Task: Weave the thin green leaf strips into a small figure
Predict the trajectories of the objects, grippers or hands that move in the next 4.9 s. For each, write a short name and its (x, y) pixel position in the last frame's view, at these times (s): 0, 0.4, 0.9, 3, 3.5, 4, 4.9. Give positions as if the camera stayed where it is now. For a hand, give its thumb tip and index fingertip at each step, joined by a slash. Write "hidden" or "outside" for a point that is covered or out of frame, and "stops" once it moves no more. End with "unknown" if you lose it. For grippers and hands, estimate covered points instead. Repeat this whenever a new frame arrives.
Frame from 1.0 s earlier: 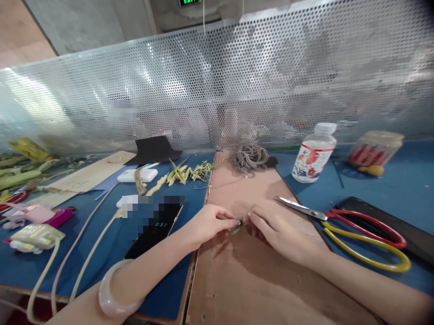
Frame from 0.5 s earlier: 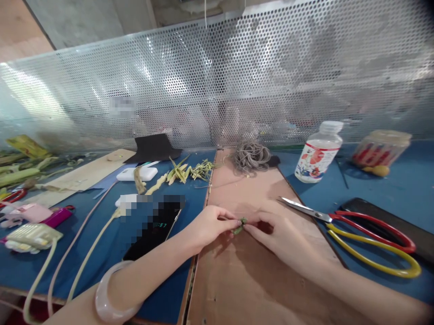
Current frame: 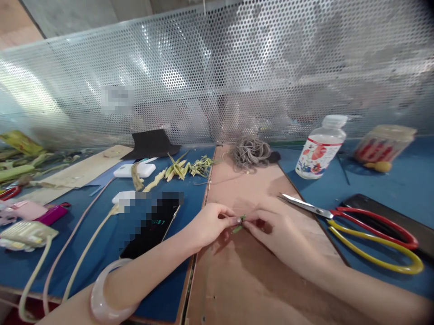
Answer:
left hand: (244, 218)/(241, 226) (242, 222)/(239, 233) (241, 225)/(238, 234) (242, 242)/(246, 236) (242, 240)/(246, 234) (239, 233)/(242, 234) (240, 226)/(236, 235)

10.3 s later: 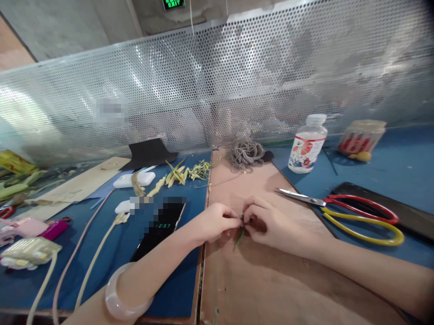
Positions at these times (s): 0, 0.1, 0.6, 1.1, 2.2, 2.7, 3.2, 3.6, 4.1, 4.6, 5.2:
left hand: (241, 225)/(243, 231) (242, 225)/(242, 230) (242, 224)/(242, 230) (238, 221)/(240, 220) (241, 223)/(241, 223) (242, 225)/(244, 224) (242, 225)/(243, 227) (243, 225)/(240, 230) stops

